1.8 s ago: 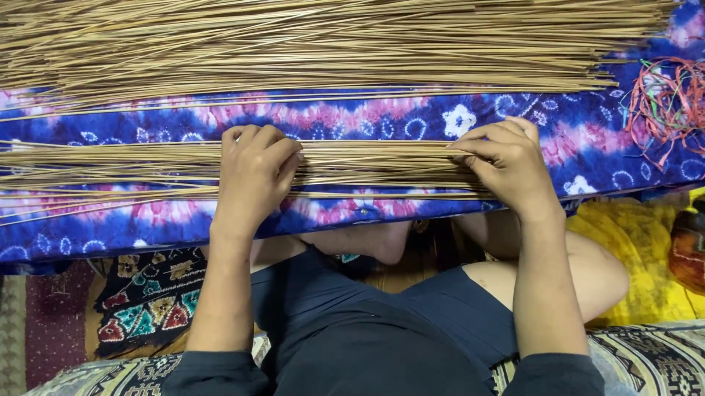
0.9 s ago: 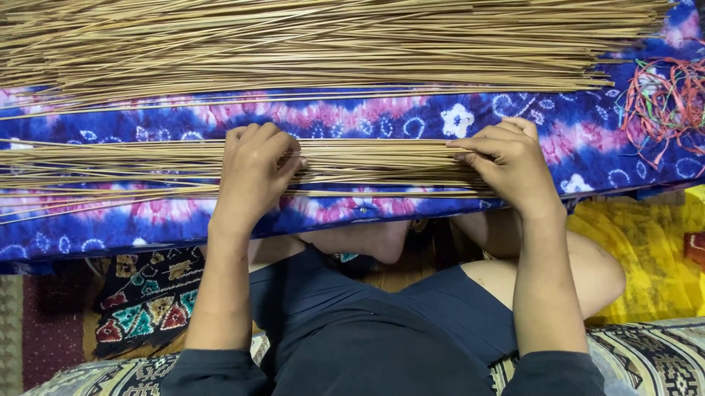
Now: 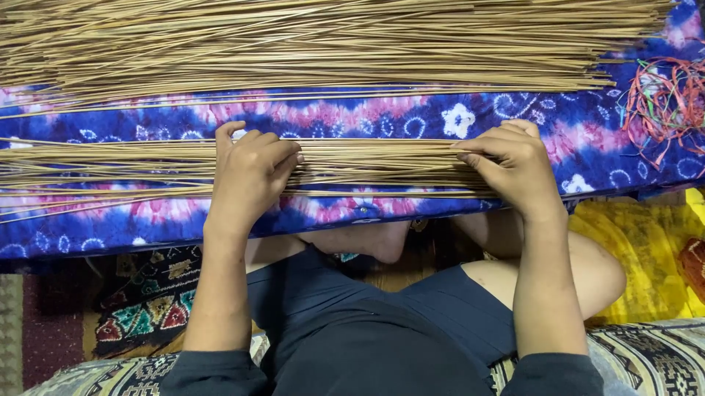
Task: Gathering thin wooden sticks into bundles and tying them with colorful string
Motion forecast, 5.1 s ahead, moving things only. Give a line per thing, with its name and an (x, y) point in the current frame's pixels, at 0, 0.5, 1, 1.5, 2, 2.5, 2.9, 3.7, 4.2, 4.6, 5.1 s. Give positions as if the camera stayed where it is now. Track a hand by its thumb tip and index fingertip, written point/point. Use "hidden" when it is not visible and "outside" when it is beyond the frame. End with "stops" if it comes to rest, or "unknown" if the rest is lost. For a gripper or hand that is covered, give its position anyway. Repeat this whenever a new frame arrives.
bundle of thin wooden sticks: (253, 166) (256, 166) (269, 179) (287, 174) (277, 170) (269, 168) (270, 173) (267, 176) (277, 173) stops
left hand: (302, 157)/(299, 154) (302, 152)/(300, 153) (303, 98)/(297, 97) (333, 211)/(319, 146) (330, 198)/(322, 151) (332, 195)/(321, 150) (339, 190)/(322, 143) (337, 158)/(328, 113) (342, 202)/(330, 147) (345, 196)/(328, 150) (346, 182)/(312, 148)
right hand: (458, 158)/(455, 150) (456, 155)/(452, 143) (478, 104)/(467, 91) (462, 215)/(472, 152) (475, 146)/(480, 115) (457, 144)/(463, 114) (457, 177)/(458, 153) (457, 175)/(456, 153) (503, 156)/(475, 135) (443, 189)/(449, 151) (447, 186)/(459, 156)

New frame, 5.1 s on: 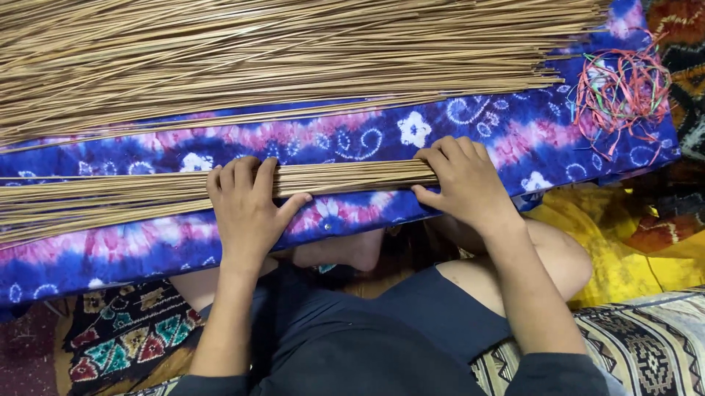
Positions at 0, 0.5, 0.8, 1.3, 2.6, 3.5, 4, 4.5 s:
bundle of thin wooden sticks: (237, 187) (232, 187) (230, 187) (226, 185) (243, 196) (241, 193) (238, 194) (248, 205)
left hand: (313, 192)/(274, 161) (314, 191)/(272, 171) (313, 190)/(271, 171) (315, 190)/(270, 171) (242, 175)/(235, 197) (266, 167)/(263, 188) (290, 184)/(290, 174) (231, 197)/(221, 209)
right hand: (413, 186)/(422, 156) (419, 192)/(427, 166) (413, 191)/(430, 171) (412, 197)/(427, 177) (545, 123)/(493, 85) (511, 142)/(473, 113) (505, 135)/(504, 126) (559, 146)/(502, 104)

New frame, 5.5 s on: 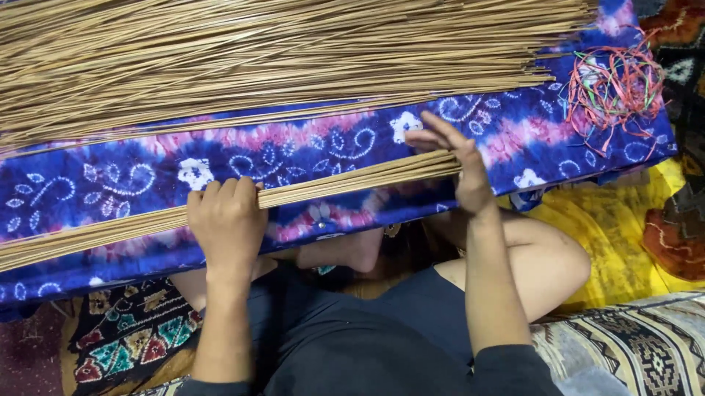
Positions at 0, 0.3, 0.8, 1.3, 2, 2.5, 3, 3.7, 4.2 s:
bundle of thin wooden sticks: (237, 206) (236, 202) (245, 203) (237, 217) (211, 230) (205, 238) (206, 232) (225, 220) (229, 215)
left hand: (253, 184)/(247, 202) (249, 184)/(241, 199) (289, 173)/(282, 193) (237, 211)/(231, 221) (249, 206)/(240, 224) (278, 215)/(273, 224) (295, 204)/(295, 212) (223, 207)/(217, 221) (246, 193)/(240, 213)
right hand: (479, 138)/(422, 112) (524, 129)/(466, 94) (506, 148)/(483, 132) (510, 143)/(504, 129) (484, 142)/(431, 125) (418, 169)/(397, 146) (482, 163)/(465, 150) (473, 140)/(405, 145) (463, 130)/(413, 119)

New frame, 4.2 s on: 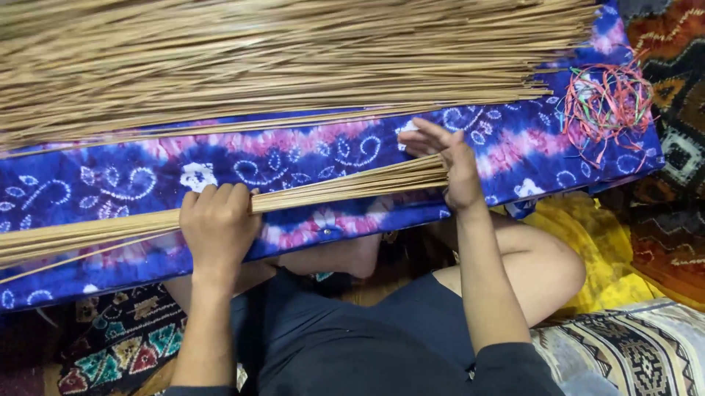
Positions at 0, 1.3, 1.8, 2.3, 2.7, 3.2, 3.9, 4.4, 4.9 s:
bundle of thin wooden sticks: (233, 208) (241, 198) (244, 190) (237, 194) (233, 204) (232, 208) (224, 209) stops
left hand: (249, 187)/(244, 207) (263, 186)/(254, 197) (259, 201)/(255, 199) (276, 193)/(265, 189) (280, 202)/(273, 195) (277, 201)/(267, 200) (241, 188)/(240, 202) (239, 186)/(233, 203) (268, 182)/(273, 197)
right hand: (467, 132)/(417, 120) (496, 132)/(449, 112) (513, 157)/(477, 107) (479, 115)/(487, 103) (470, 126)/(480, 123) (494, 134)/(498, 132) (430, 135)/(378, 143) (504, 128)/(448, 98) (444, 142)/(382, 130)

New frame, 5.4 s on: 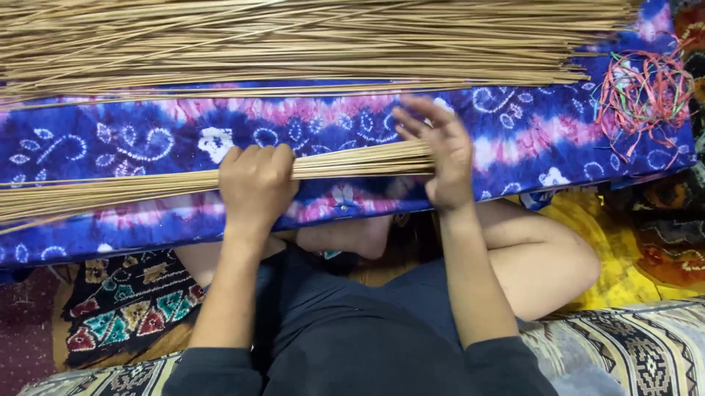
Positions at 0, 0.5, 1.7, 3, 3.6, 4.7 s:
bundle of thin wooden sticks: (229, 177) (233, 182) (240, 199) (260, 182) (250, 185) (247, 184)
left hand: (279, 156)/(282, 170) (318, 160)/(313, 150) (292, 207)/(267, 140) (273, 162)/(270, 178) (279, 160)/(275, 178) (271, 159)/(270, 180)
right hand: (434, 133)/(420, 99) (476, 109)/(477, 93) (503, 142)/(512, 126) (524, 136)/(452, 92) (516, 131)/(449, 114) (436, 167)/(440, 162)

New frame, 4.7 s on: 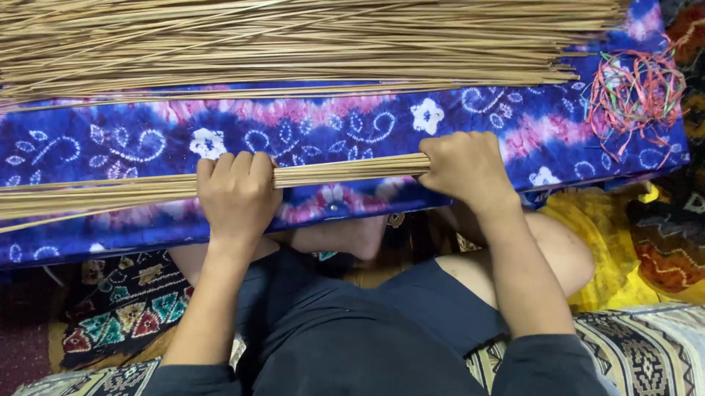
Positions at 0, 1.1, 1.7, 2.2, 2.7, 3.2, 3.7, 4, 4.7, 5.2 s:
bundle of thin wooden sticks: (237, 181) (246, 192) (236, 187) (234, 188) stops
left hand: (260, 155)/(260, 177) (256, 178)/(255, 193) (249, 168)/(252, 186) (248, 168)/(247, 188) stops
right hand: (429, 164)/(433, 159) (484, 146)/(406, 116) (442, 139)/(389, 143) (411, 168)/(407, 162) (406, 152)/(410, 159) (410, 139)/(412, 154) (392, 156)/(400, 155) (391, 147)/(396, 153) (492, 103)/(510, 88) (455, 148)/(413, 112)

